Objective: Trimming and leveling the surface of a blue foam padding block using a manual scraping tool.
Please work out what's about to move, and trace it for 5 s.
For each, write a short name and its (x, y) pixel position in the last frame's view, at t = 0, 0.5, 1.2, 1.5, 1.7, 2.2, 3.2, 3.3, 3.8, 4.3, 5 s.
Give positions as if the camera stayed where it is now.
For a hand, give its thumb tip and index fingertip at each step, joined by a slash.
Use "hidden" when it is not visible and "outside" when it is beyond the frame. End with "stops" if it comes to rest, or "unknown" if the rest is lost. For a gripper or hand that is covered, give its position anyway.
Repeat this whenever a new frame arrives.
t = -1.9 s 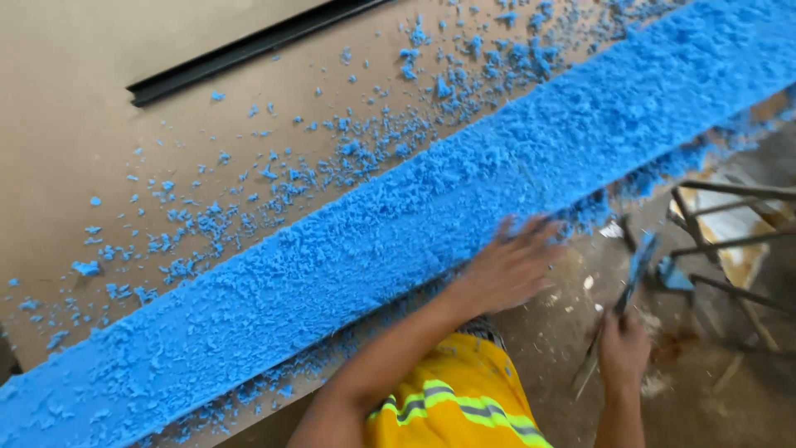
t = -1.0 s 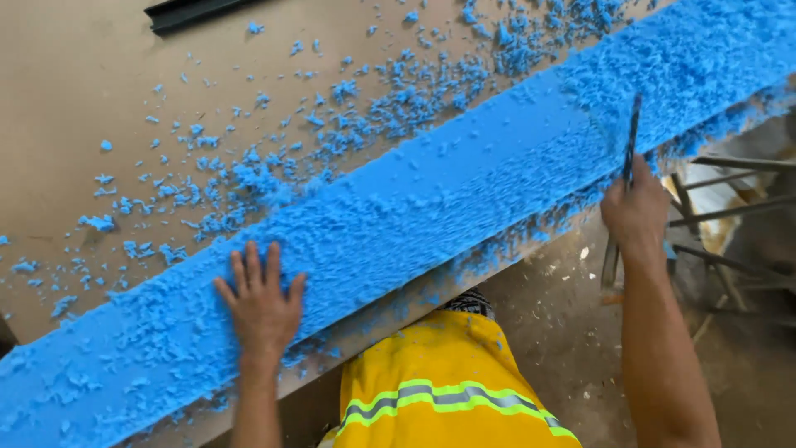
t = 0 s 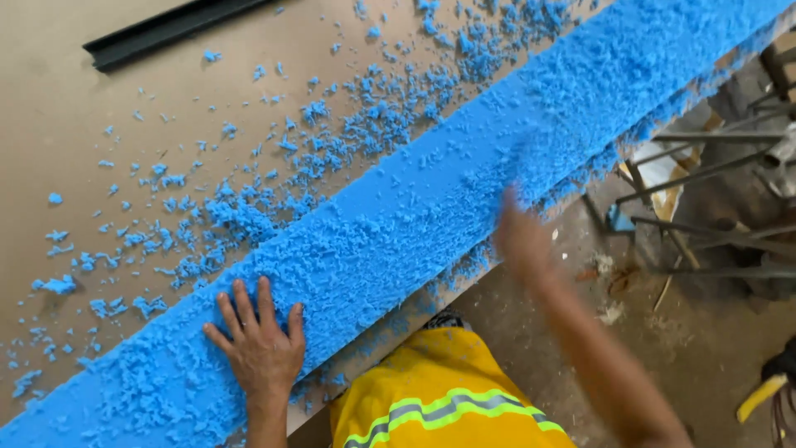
long thin metal scraping blade: (510, 205) (446, 276) (481, 231) (533, 212) (436, 287) (581, 155) (757, 147) (693, 188) (453, 353) outside (300, 394)
left hand: (298, 308)/(262, 280) (297, 308)/(258, 286) (294, 309)/(255, 286) (294, 307)/(257, 284) (294, 310)/(257, 283) (291, 306)/(258, 280) (282, 310)/(250, 288) (282, 310)/(251, 286) (328, 380)/(327, 337) outside outside
right hand: (517, 200)/(513, 217) (453, 288)/(454, 252) (473, 254)/(477, 244) (494, 238)/(495, 218) (456, 298)/(447, 254) (576, 174)/(574, 178) (743, 153)/(735, 152) (688, 191)/(679, 202) (455, 346)/(459, 333) outside (308, 412)/(305, 381)

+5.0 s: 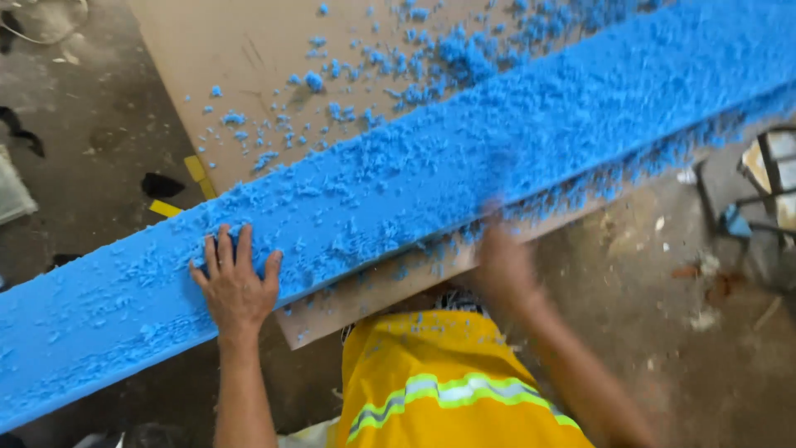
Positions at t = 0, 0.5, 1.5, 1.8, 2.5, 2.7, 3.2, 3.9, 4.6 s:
long thin metal scraping blade: (493, 224) (404, 269) (354, 270) (548, 221) (359, 279) (593, 235) (428, 254) (442, 239) (503, 245)
left hand: (280, 256)/(247, 233) (268, 256)/(238, 234) (222, 268)/(203, 241) (194, 277)/(170, 261) (190, 280)/(168, 263) (196, 277)/(170, 263) (198, 277)/(170, 262) (200, 275)/(169, 261) (182, 283)/(169, 262)
right hand: (501, 239)/(498, 215) (429, 278)/(440, 259) (364, 291)/(337, 258) (528, 253)/(525, 218) (388, 280)/(359, 258) (575, 246)/(577, 227) (428, 269)/(426, 246) (416, 265)/(420, 240) (501, 280)/(482, 236)

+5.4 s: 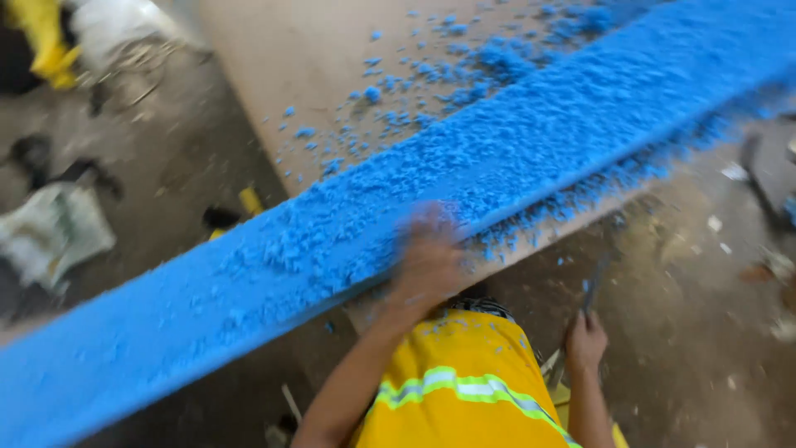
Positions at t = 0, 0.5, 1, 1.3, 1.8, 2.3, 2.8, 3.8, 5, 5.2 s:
long thin metal scraping blade: (587, 305) (580, 300) (573, 295) (542, 345) (349, 285) (403, 272) (503, 207) (524, 215) (610, 160) (551, 181)
left hand: (473, 239)/(460, 234) (386, 181)/(372, 151) (313, 239)/(301, 215) (237, 273)/(226, 248) (243, 277)/(241, 252) (243, 271)/(240, 247) (251, 273)/(247, 247) (255, 274)/(248, 249) (256, 274)/(246, 253) (253, 273)/(243, 253)

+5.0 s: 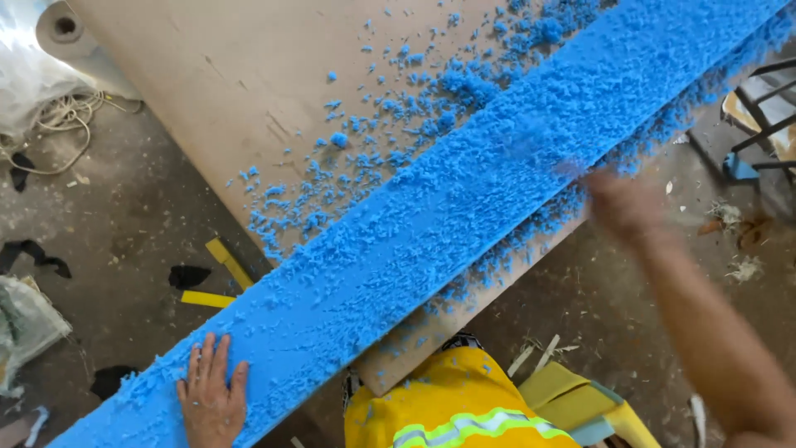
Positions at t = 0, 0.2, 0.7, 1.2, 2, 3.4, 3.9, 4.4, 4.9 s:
long thin metal scraping blade: (585, 177) (534, 208) (587, 241) (500, 219) (467, 267) (690, 119) (696, 112) (610, 171) (696, 187)
left hand: (245, 361)/(228, 338) (241, 361)/(225, 339) (315, 344)/(325, 337) (296, 349)/(263, 338) (297, 345)/(263, 335) (290, 344)/(265, 343) (280, 341)/(256, 342) (276, 343)/(256, 342) (310, 331)/(287, 316)
right hand: (589, 200)/(568, 182) (542, 201)/(524, 199) (592, 259)/(590, 232) (497, 226)/(505, 216) (475, 251)/(476, 253) (665, 130)/(649, 120) (695, 131)/(679, 110) (622, 178)/(595, 163) (686, 194)/(675, 198)

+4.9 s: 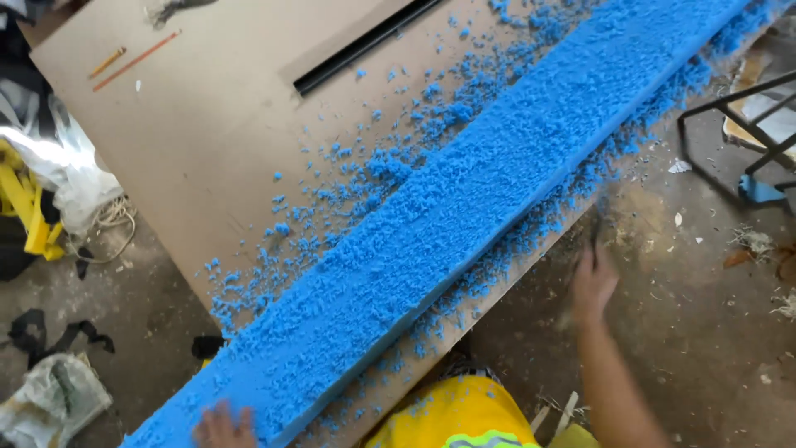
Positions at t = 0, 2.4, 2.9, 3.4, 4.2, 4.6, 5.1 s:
long thin metal scraping blade: (595, 243) outside outside outside outside outside (376, 376)
long blue foam block: (448, 205) hidden hidden (386, 275) (402, 271) stops
right hand: (587, 250)/(577, 254) outside outside outside outside outside (355, 380)/(353, 377)

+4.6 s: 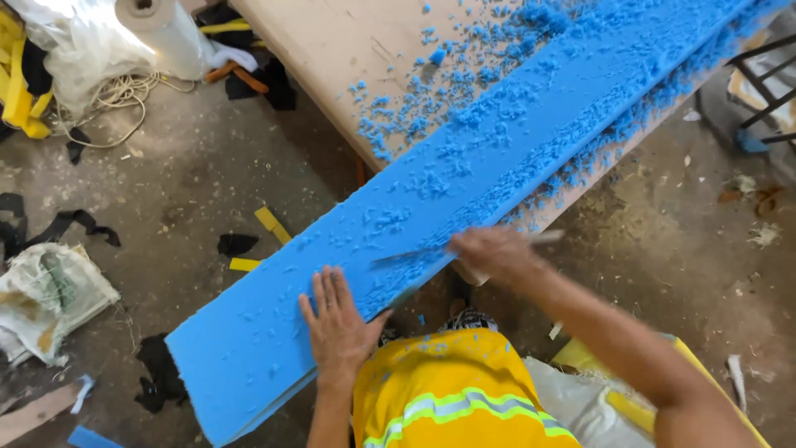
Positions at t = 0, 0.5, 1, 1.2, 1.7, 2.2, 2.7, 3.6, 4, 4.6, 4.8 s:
long thin metal scraping blade: (466, 248) (553, 178) (682, 94) (567, 173) (560, 177) (668, 100) (585, 147) (525, 198) (497, 243) (575, 180) (649, 89)
left hand: (392, 314)/(334, 269) (387, 317)/(329, 271) (385, 317)/(332, 270) (384, 318)/(331, 271) (378, 323)/(329, 271) (392, 308)/(344, 260) (402, 310)/(353, 263) (398, 318)/(336, 267) (402, 309)/(338, 267) (365, 265)/(320, 257) (356, 272)/(319, 259)
right hand: (463, 250)/(453, 245) (536, 178)/(519, 186) (671, 92)/(661, 92) (563, 177)/(549, 177) (566, 179)/(546, 174) (667, 104)/(670, 76) (579, 159)/(579, 161) (524, 216)/(524, 211) (509, 258)/(486, 235) (587, 203)/(560, 180) (628, 83)/(622, 88)

